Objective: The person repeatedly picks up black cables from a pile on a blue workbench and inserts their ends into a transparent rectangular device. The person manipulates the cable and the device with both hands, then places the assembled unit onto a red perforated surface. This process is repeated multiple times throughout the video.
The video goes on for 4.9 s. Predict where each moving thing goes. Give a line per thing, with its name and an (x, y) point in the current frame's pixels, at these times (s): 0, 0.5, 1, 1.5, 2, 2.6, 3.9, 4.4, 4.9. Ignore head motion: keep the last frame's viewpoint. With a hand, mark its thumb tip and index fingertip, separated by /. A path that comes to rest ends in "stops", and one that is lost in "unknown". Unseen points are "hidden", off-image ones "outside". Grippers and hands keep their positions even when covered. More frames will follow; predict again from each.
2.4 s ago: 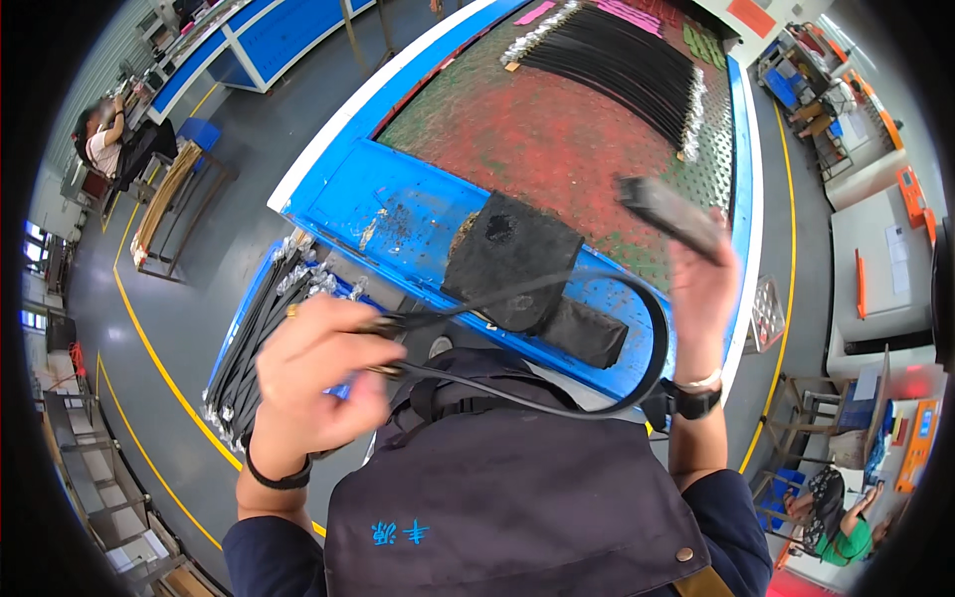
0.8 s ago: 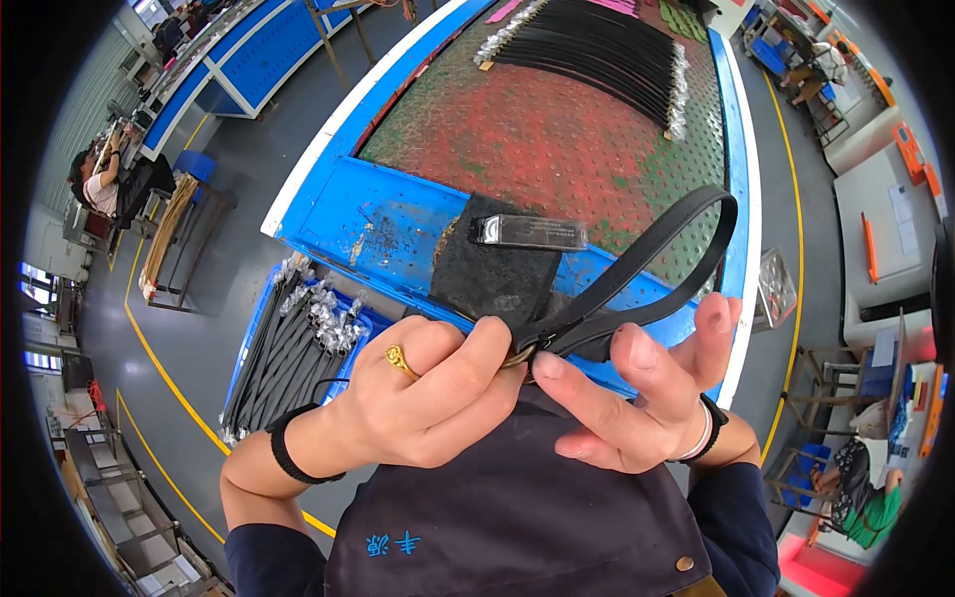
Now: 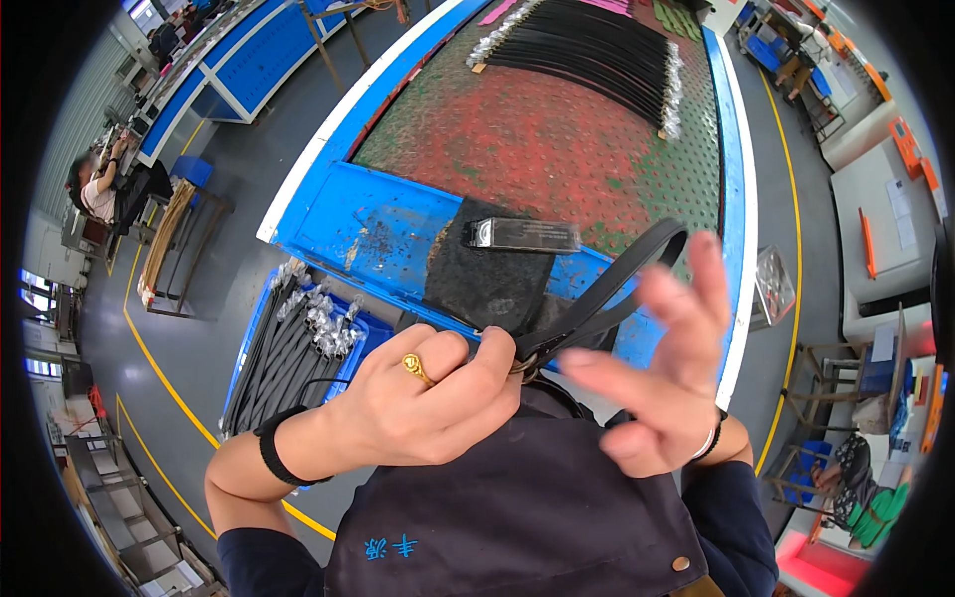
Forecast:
black strap with metal clasps: (671, 231) (587, 291) (632, 367) (619, 381) (626, 387) (627, 402) (518, 95) (480, 144) (408, 122)
transparent rectangular edge-paint applicator: (524, 234) (524, 234) (524, 234) (524, 234) (524, 234) (524, 234) (524, 234) (524, 234) (553, 221)
left hand: (485, 371)/(497, 369) (388, 352)/(392, 339) (409, 410)/(430, 388) (391, 423)/(411, 406) (402, 432)/(414, 430) (413, 434)/(426, 428) (319, 304)/(346, 310) (325, 352)/(321, 336) (317, 370)/(307, 354)
right hand: (619, 444)/(580, 357) (579, 354)/(578, 339) (587, 436)/(562, 374) (727, 329)/(680, 280) (621, 312)/(619, 297) (575, 465)/(533, 408) (572, 351)/(574, 336) (568, 259)/(582, 220) (604, 220)/(605, 203)

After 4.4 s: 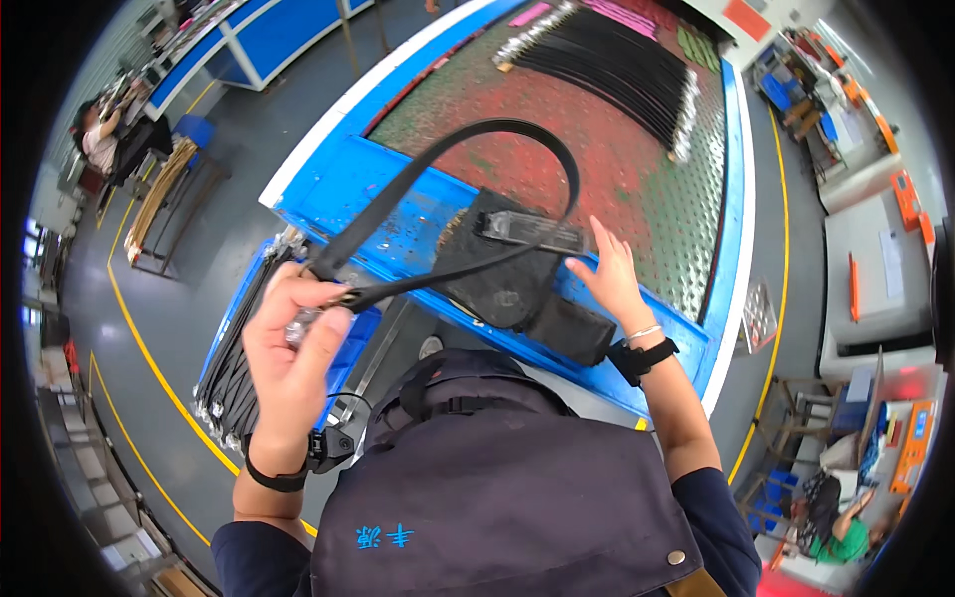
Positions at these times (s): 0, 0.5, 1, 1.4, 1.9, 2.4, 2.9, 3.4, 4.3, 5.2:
black strap with metal clasps: (537, 133) (497, 94) (611, 173) (619, 194) (614, 209) (640, 195) (667, 210) (663, 199) (654, 181) (487, 60)
transparent rectangular edge-paint applicator: (533, 231) (568, 222) (630, 319) (585, 344) (602, 339) (650, 339) (635, 340) (666, 342) (653, 335) (541, 232)
left hand: (347, 316)/(344, 298) (338, 333)/(333, 314) (415, 357)/(426, 328) (430, 372)/(452, 341) (433, 372)/(454, 342) (432, 373)/(445, 340) (435, 396)/(457, 368) unknown
right hand: (574, 262)/(592, 227) (615, 228)/(617, 213) (767, 340)/(758, 224) (744, 365)/(747, 226) (740, 368)/(746, 232) (765, 367)/(764, 243) (747, 351)/(732, 220) (775, 360)/(763, 240) (751, 364)/(751, 239) (571, 251)/(595, 226)

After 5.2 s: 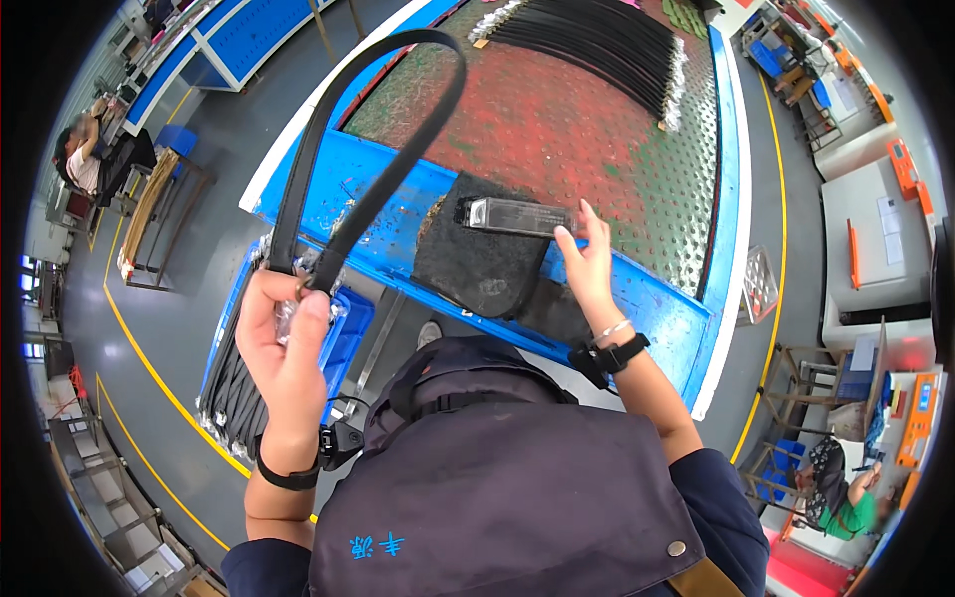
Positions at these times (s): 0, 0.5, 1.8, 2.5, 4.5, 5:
black strap with metal clasps: (440, 37) (583, 25) (604, 62) (653, 206) (702, 208) (655, 168)
left hand: (310, 294)/(301, 299) (438, 333)/(427, 329) (438, 342)/(431, 336) (454, 382)/(445, 373) (464, 392)/(475, 374) (437, 368)/(437, 349)
right hand: (559, 232)/(583, 203) (575, 340)/(568, 319) (603, 341)/(595, 306) (568, 406)/(552, 365) (586, 395)/(560, 342) (568, 355)/(564, 324)

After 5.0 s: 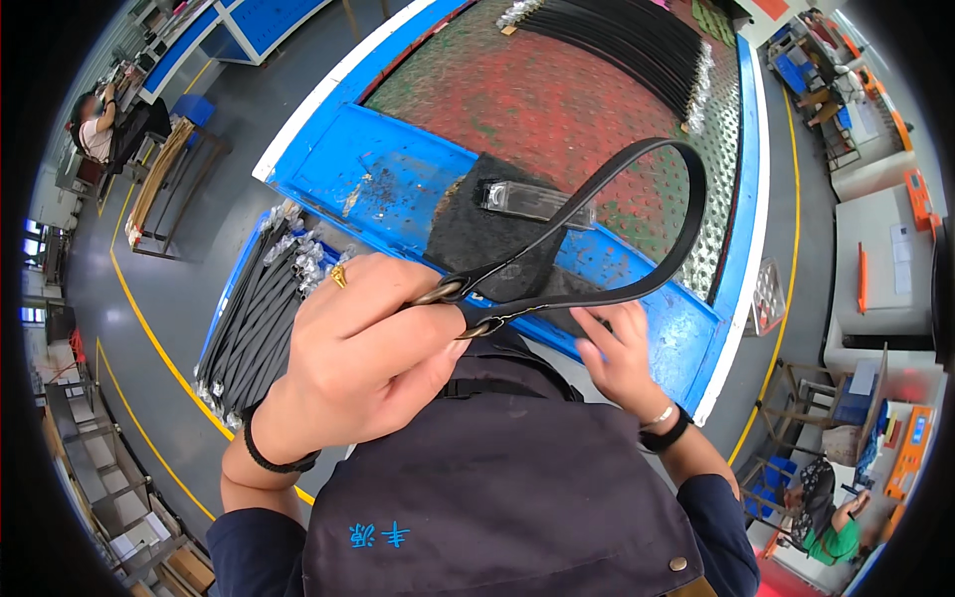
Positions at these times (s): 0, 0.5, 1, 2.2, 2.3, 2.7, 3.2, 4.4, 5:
black strap with metal clasps: (689, 154) (712, 162) (774, 186) (682, 163) (673, 181) (704, 210) (719, 263) (635, 168) (636, 237)
left hand: (449, 343)/(452, 321) (450, 350)/(452, 333) (460, 381)/(466, 384) (412, 273)/(411, 278) (404, 242)/(412, 267) (454, 250)/(460, 284) (447, 331)/(437, 267) (341, 294)/(337, 283) (282, 328)/(278, 320)
right hand: (578, 346)/(577, 314) (573, 339)/(574, 312) (606, 353)/(604, 332) (578, 335)/(586, 303) (574, 345)/(583, 309) (602, 311)/(608, 272) (580, 299)/(578, 271) (689, 200)/(670, 180) (563, 242)/(581, 199)

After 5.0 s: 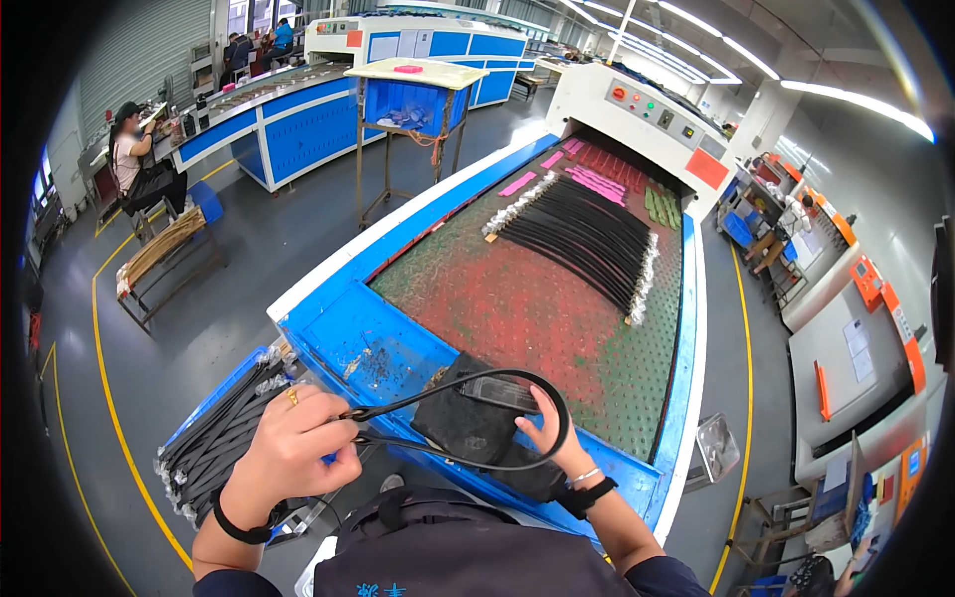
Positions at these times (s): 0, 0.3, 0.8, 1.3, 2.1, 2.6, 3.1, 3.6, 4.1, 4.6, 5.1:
black strap with metal clasps: (561, 410) (565, 429) (553, 455) (570, 493) (573, 488) (570, 493) (567, 499) (588, 459) (571, 394) (579, 402) (604, 416)
transparent rectangular edge-paint applicator: (501, 393) (502, 395) (588, 386) (543, 442) (548, 435) (574, 438) (566, 441) (664, 384) (507, 383) stops
left hand: (339, 442)/(345, 436) (337, 451)/(343, 444) (368, 474)/(376, 468) (418, 489)/(424, 479) (425, 481)/(428, 470) (438, 485)/(433, 471) (448, 493)/(441, 476) (427, 483)/(428, 472) (384, 466)/(399, 453) (421, 466)/(433, 453) (464, 486)/(475, 478)
right hand: (520, 422)/(535, 389) (521, 415)/(540, 383) (674, 389)/(655, 347) (650, 464)/(649, 379) (643, 462)/(650, 381) (668, 447)/(664, 375) (659, 450)/(659, 372) (734, 417)/(722, 363) (527, 388)/(534, 374) (524, 486)/(522, 474) (535, 542)/(529, 500)

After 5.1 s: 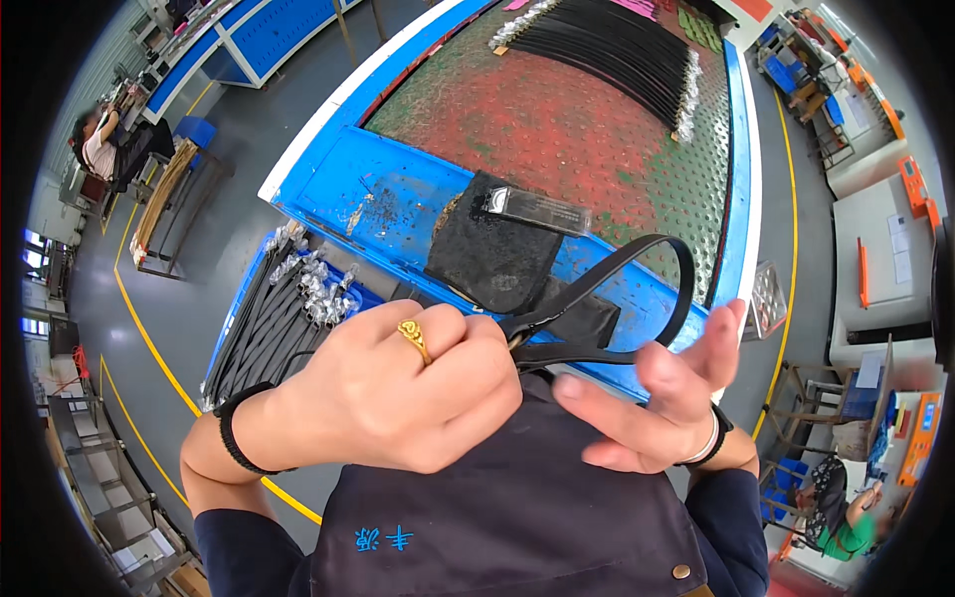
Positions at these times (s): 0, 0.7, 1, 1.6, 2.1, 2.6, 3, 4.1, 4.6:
black strap with metal clasps: (682, 251) (668, 258) (644, 270) (622, 305) (662, 452) (666, 466) (648, 404) (641, 455) (643, 451)
left hand: (469, 370)/(479, 359) (473, 382)/(487, 381) (477, 380)/(495, 379) (364, 343)/(383, 329) (387, 379)/(410, 373) (390, 392)/(414, 388) (370, 399)/(387, 390) (431, 423)/(426, 405) (425, 418)/(425, 400)
right hand: (576, 447)/(567, 389) (596, 427)/(564, 353) (576, 428)/(548, 355) (600, 322)/(603, 298) (614, 422)/(584, 361) (641, 456)/(598, 373) (587, 325)/(589, 304) (596, 442)/(549, 372) (598, 437)/(560, 359)

